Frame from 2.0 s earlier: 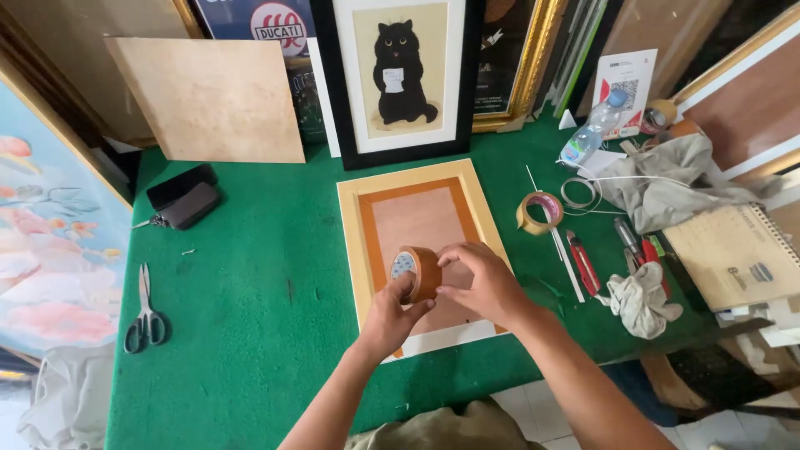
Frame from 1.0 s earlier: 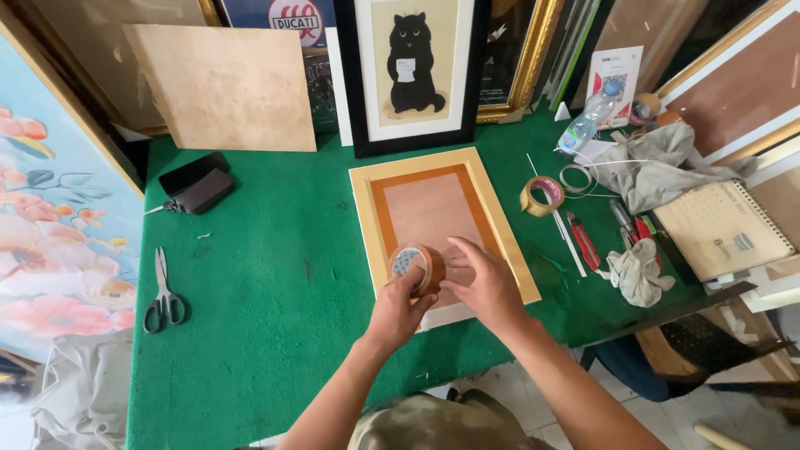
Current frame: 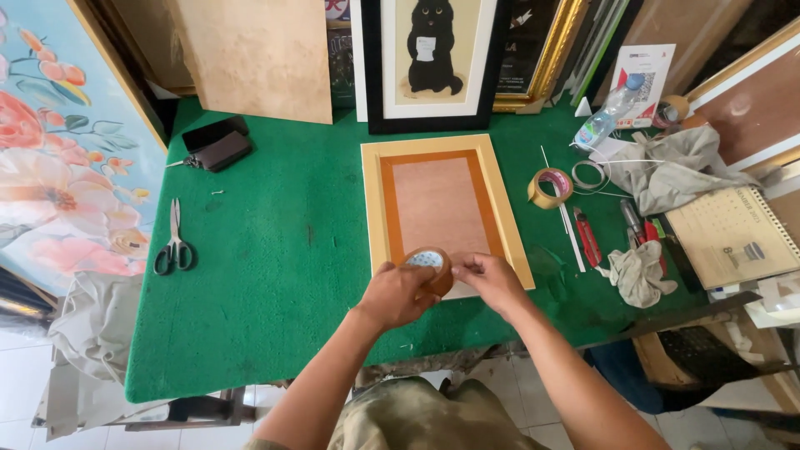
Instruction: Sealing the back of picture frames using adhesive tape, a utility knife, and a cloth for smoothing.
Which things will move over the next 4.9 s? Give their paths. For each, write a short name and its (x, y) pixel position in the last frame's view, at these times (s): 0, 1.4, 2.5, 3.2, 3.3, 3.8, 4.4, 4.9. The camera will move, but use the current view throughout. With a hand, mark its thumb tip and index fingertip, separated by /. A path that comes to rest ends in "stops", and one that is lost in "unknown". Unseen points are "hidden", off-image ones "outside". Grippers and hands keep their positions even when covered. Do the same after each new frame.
brown tape roll: (428, 271) (365, 281) hidden hidden hidden hidden hidden hidden
small light grey cloth: (640, 275) (640, 275) (631, 263) (482, 283) (467, 282) (465, 282) (466, 283) (512, 290)
left hand: (434, 298)/(425, 287) (369, 292)/(363, 277) (371, 295)/(367, 280) (377, 294)/(370, 280) (381, 294)/(371, 279) (379, 296)/(369, 279) (376, 295)/(366, 278) (373, 293)/(363, 276)
right hand: (450, 269)/(451, 266) (507, 271)/(513, 272) (600, 277)/(643, 253) (404, 299)/(406, 281) (393, 298)/(396, 284) (392, 295)/(392, 282) (391, 290)/(392, 282) (455, 279)/(464, 270)

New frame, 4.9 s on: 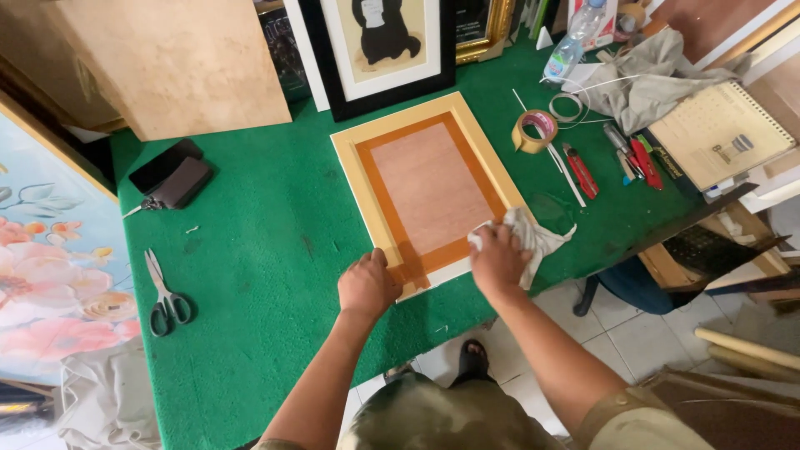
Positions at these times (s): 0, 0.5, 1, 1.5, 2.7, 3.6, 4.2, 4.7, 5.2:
small light grey cloth: (532, 243) (526, 236) (496, 252) (544, 237) (555, 210) stops
red utility knife: (580, 171) (580, 171) (580, 171) (580, 171) (600, 157) (431, 282) (434, 283) (432, 255) (421, 255)
left hand: (395, 284)/(380, 271) (398, 287)/(382, 270) (400, 284)/(384, 270) (397, 287)/(381, 271) (411, 259)/(390, 244) (404, 268)/(394, 268) (409, 265)/(399, 264) (408, 274)/(392, 272) (409, 280)/(393, 276)
right hand: (473, 247)/(479, 236) (470, 255)/(471, 251) (417, 282)/(415, 277) (489, 234)/(490, 229) (582, 171)/(580, 176) (430, 292)/(422, 268) (435, 295)/(425, 274) (425, 274)/(433, 260) (414, 279)/(425, 263)

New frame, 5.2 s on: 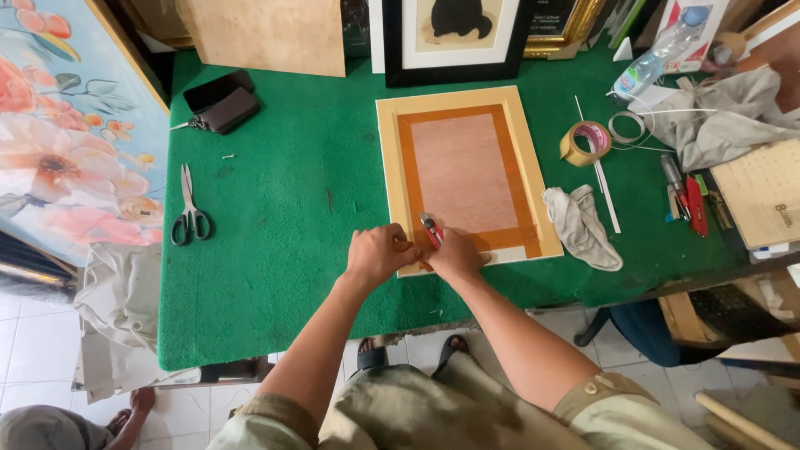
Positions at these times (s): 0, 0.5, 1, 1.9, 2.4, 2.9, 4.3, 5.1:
brown tape roll: (401, 250) (396, 247) (401, 242) (389, 247) (366, 226) (357, 229) stops
red utility knife: (432, 231) (445, 230) (438, 266) (429, 230) (433, 231) (436, 258) (456, 244) (487, 251)
left hand: (415, 252)/(400, 246) (406, 248)/(394, 242) (416, 243)/(403, 240) (409, 247)/(395, 242) (371, 228)/(357, 223) (408, 279)/(415, 253) (420, 258)/(414, 248) (470, 226)/(469, 231)
right hand: (419, 252)/(435, 241) (435, 237)/(442, 233) (433, 274)/(433, 254) (423, 251)/(434, 247) (421, 265)/(437, 248) (433, 271)/(439, 251) (449, 257)/(453, 246) (480, 253)/(475, 250)

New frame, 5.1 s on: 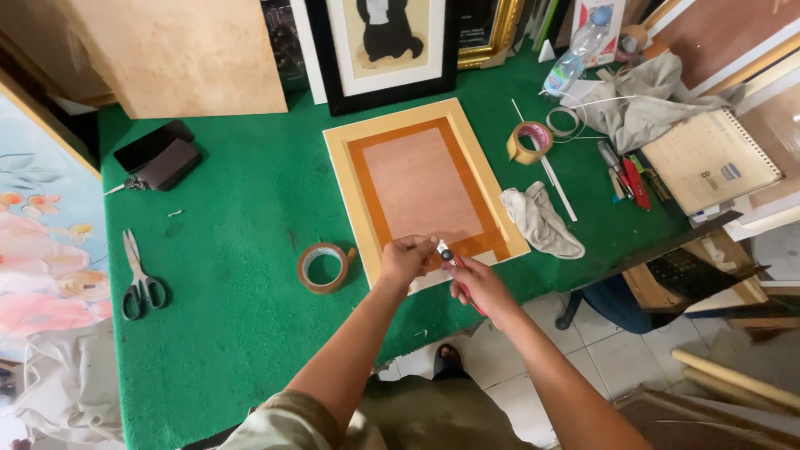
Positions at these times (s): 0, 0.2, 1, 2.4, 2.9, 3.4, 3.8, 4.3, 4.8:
brown tape roll: (324, 267) (324, 267) (324, 267) (605, 190) (603, 178) (601, 168) stops
beige tape roll with pink core: (529, 143) (529, 143) (529, 143) (529, 143) (539, 133) (515, 195) (391, 255) (353, 305) (353, 303)
red utility knife: (456, 265) (504, 246) (594, 201) stops
left hand: (436, 242)/(435, 247) (426, 220)/(430, 230) (428, 230)/(413, 218) (495, 205)/(497, 184) (543, 144)/(536, 142) (532, 221)/(514, 191) (422, 273)/(398, 245) (377, 291)/(352, 280) (379, 286)/(360, 273)
right hand: (450, 268)/(444, 265) (498, 246)/(495, 248) (540, 193)/(546, 170) (612, 160)/(629, 151) (599, 141)/(594, 119) (511, 198)/(505, 176) (466, 217)/(467, 215) (499, 243)/(501, 236) (497, 238)/(499, 239)

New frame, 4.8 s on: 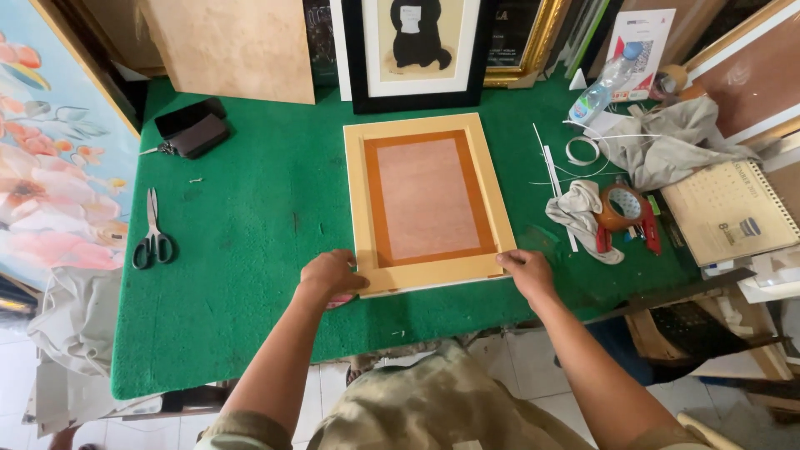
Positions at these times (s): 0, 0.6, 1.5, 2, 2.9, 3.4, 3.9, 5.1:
beige tape roll with pink core: (340, 295) (344, 295) (342, 297) (330, 292) (343, 293) (344, 293) (324, 287) (315, 287)
small light grey cloth: (579, 216) (579, 216) (579, 216) (579, 216) (566, 208) (621, 216) (458, 321) (435, 323)
left hand: (367, 284)/(354, 268) (369, 287)/(355, 266) (366, 288)/(354, 268) (362, 282)/(353, 264) (368, 287)/(353, 267) (368, 288)/(354, 262) (359, 281)/(351, 259) (351, 272)/(351, 259)
right hand: (494, 258)/(497, 259) (494, 261)/(497, 260) (500, 274)/(509, 250) (485, 276)/(481, 253) (578, 219)/(586, 201) (677, 154)/(641, 172) (379, 298)/(375, 291) (388, 302)/(376, 280)

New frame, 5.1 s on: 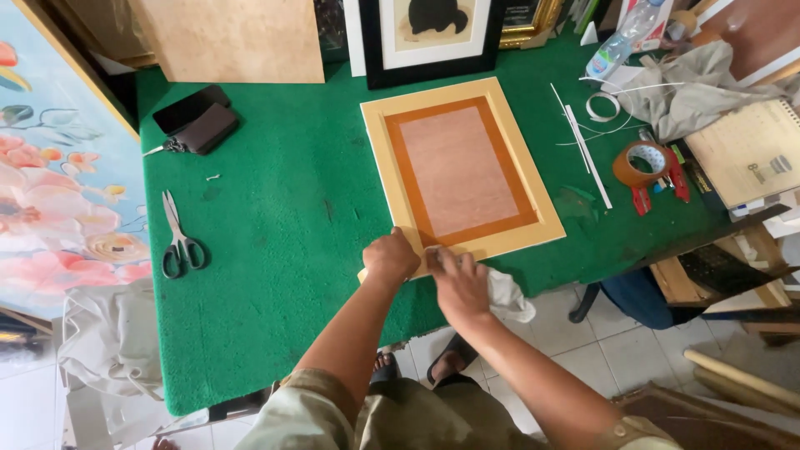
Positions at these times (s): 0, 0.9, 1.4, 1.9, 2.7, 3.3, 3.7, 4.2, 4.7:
small light grey cloth: (505, 294) (504, 298) (501, 275) (507, 295) (513, 284) (584, 156) stops
red utility knife: (641, 200) (641, 200) (641, 200) (641, 200) (641, 200) (637, 201) (656, 188) (509, 223) (447, 273)
left hand: (403, 254)/(397, 241) (402, 259)/(395, 245) (402, 257)/(391, 244) (402, 257)/(390, 241) (405, 259)/(391, 243) (560, 255)/(545, 222) (590, 253)/(579, 228) (482, 255)/(476, 235) (418, 269)/(419, 262)
right hand: (445, 280)/(428, 259) (457, 292)/(437, 273) (467, 266)/(454, 251) (443, 278)/(431, 258) (523, 269)/(499, 242) (657, 172)/(663, 172) (644, 189)/(646, 195) (500, 231)/(497, 232) (450, 287)/(441, 255)

